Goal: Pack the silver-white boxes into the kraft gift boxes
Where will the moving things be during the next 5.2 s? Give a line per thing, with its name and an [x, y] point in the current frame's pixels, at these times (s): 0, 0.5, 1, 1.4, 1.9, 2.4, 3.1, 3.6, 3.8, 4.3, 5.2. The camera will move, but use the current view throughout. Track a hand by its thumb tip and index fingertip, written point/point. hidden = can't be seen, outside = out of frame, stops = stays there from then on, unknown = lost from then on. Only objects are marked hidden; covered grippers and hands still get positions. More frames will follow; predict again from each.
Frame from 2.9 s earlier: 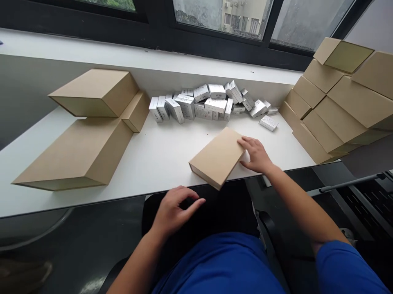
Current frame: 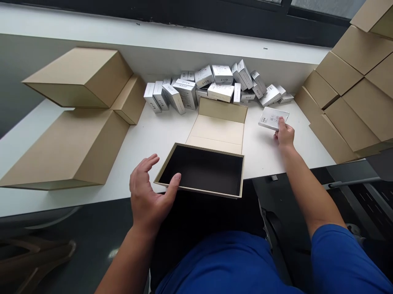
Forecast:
silver-white small box: [273, 119] [173, 169] [133, 163] [124, 161] [158, 167] [169, 178] [175, 175] [206, 176] [211, 178] [221, 180] [221, 180]
silver-white small box: [270, 96] [270, 96] [271, 95] [272, 93] [284, 98] [200, 174] [197, 172] [209, 167] [213, 170] [220, 179] [223, 176]
left hand: [177, 174]/[160, 158] [177, 175]/[170, 169] [145, 166]/[132, 168] [138, 168]/[121, 155] [161, 176]/[152, 167] [178, 191]/[180, 169] [203, 190]/[178, 151] [197, 190]/[187, 161] [194, 187]/[189, 174] [195, 187]/[189, 183] [184, 187]/[184, 186]
right hand: [280, 114]/[277, 126] [198, 192]/[204, 172] [264, 101]/[270, 101] [266, 101]/[274, 98] [296, 105]/[286, 101] [212, 160]/[201, 158] [196, 199]/[183, 153] [215, 182]/[193, 149] [215, 185]/[201, 163] [192, 179]/[210, 176] [274, 94]/[277, 98]

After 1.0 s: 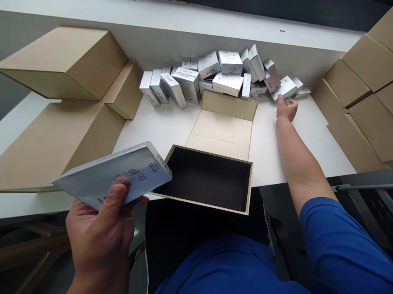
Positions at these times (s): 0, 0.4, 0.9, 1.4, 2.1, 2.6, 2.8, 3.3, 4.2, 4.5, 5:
silver-white small box: [115, 176] [103, 176] [147, 184] [157, 207] [168, 196] [208, 186] [214, 186] [225, 188] stops
silver-white small box: [284, 88] [285, 86] [306, 93] [200, 193] [196, 187] [212, 175] [216, 176] [223, 189] [227, 185] stops
silver-white small box: hidden hidden [285, 90] [285, 90] [285, 90] [285, 90] [285, 90] [285, 90] [287, 86] [285, 86] [298, 90]
silver-white small box: hidden hidden hidden [296, 84] [296, 84] [296, 84] [296, 84] [296, 84] [296, 84] [293, 81] [308, 86]
left hand: [133, 179]/[119, 178] [123, 182]/[103, 164] [152, 193]/[144, 176] [171, 219]/[176, 181] [204, 214]/[175, 157] [198, 201]/[186, 167] [194, 195]/[189, 181] [196, 195]/[189, 191] [183, 195]/[182, 196] [183, 192]/[183, 193] [188, 191]/[184, 193]
right hand: [275, 95]/[282, 96] [278, 95]/[287, 92] [322, 104]/[308, 98] [216, 178]/[201, 172] [195, 218]/[179, 166] [218, 192]/[193, 153] [218, 194]/[203, 168] [191, 189]/[212, 184] [287, 87]/[291, 92] [280, 89]/[292, 92] [308, 93]/[299, 92]

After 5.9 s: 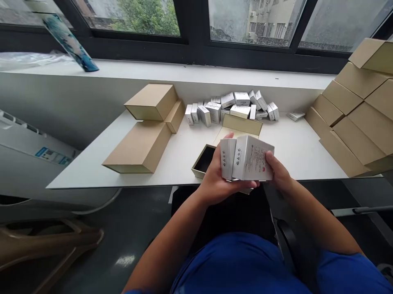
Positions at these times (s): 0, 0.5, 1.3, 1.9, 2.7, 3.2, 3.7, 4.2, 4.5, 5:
silver-white small box: [229, 158] [226, 161] [213, 178] [211, 171] [207, 165] [203, 169] [219, 146] [223, 151] [218, 152] [219, 163]
silver-white small box: [255, 158] [242, 165] [224, 174] [231, 179] [225, 173] [220, 168] [229, 150] [228, 151] [224, 149] [218, 157]
left hand: [255, 191]/[234, 136] [236, 181]/[221, 144] [199, 151]/[240, 151] [238, 205]/[211, 149] [230, 175]/[230, 150] [218, 139]/[226, 136] [236, 168]/[227, 137] [219, 165]/[222, 137] [221, 162]/[218, 137] [213, 173]/[218, 152]

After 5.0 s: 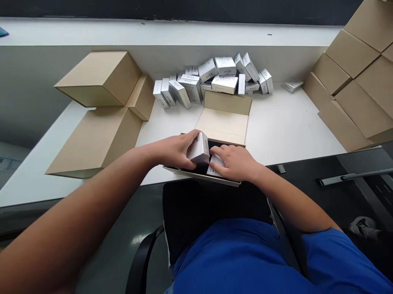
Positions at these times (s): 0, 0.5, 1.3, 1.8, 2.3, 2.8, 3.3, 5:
silver-white small box: [200, 156] [196, 165] hidden hidden hidden hidden hidden hidden
silver-white small box: [198, 148] [197, 158] [195, 161] [195, 161] [195, 161] [195, 161] [196, 161] hidden
left hand: [196, 167]/[201, 139] [186, 167]/[205, 152] [212, 160]/[207, 161] [207, 162]/[200, 163] [206, 162]/[200, 161] [207, 160]/[200, 162] [209, 160]/[208, 158] [202, 154]/[185, 132]
right hand: [209, 163]/[212, 155] [204, 175]/[212, 157] [201, 174]/[210, 164] [200, 171]/[213, 165] [198, 171]/[214, 166] [201, 171]/[209, 163] [244, 114]/[245, 111] unknown

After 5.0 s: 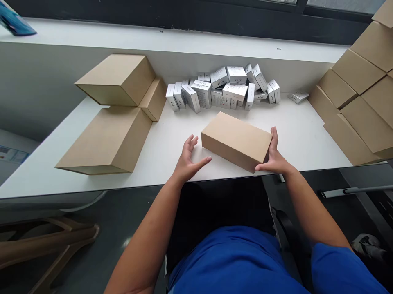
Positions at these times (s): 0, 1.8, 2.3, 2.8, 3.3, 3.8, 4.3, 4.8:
silver-white small box: [270, 93] [270, 93] [270, 93] [270, 93] [279, 89] [247, 125] [233, 124] [234, 123]
silver-white small box: [275, 91] [275, 91] [275, 91] [274, 88] [282, 94] [259, 133] [260, 123] [257, 125]

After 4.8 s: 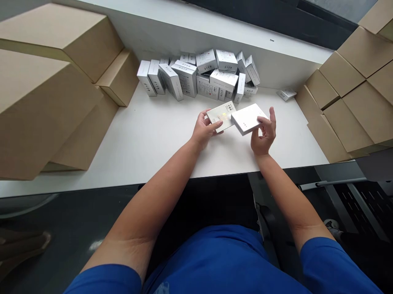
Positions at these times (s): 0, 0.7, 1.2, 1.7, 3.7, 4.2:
silver-white small box: [221, 116] [227, 129] [228, 129] [224, 123] [217, 114] [201, 108]
silver-white small box: [249, 118] [253, 120] [237, 136] [236, 136] [223, 126] [205, 120]
left hand: [224, 123]/[213, 112] [223, 114]/[221, 120] [232, 149]/[227, 115] [231, 139]/[217, 117] [223, 133]/[212, 107] [215, 122]/[190, 95]
right hand: [249, 126]/[248, 117] [243, 124]/[245, 117] [244, 124]/[239, 117] [229, 149]/[234, 115] unknown

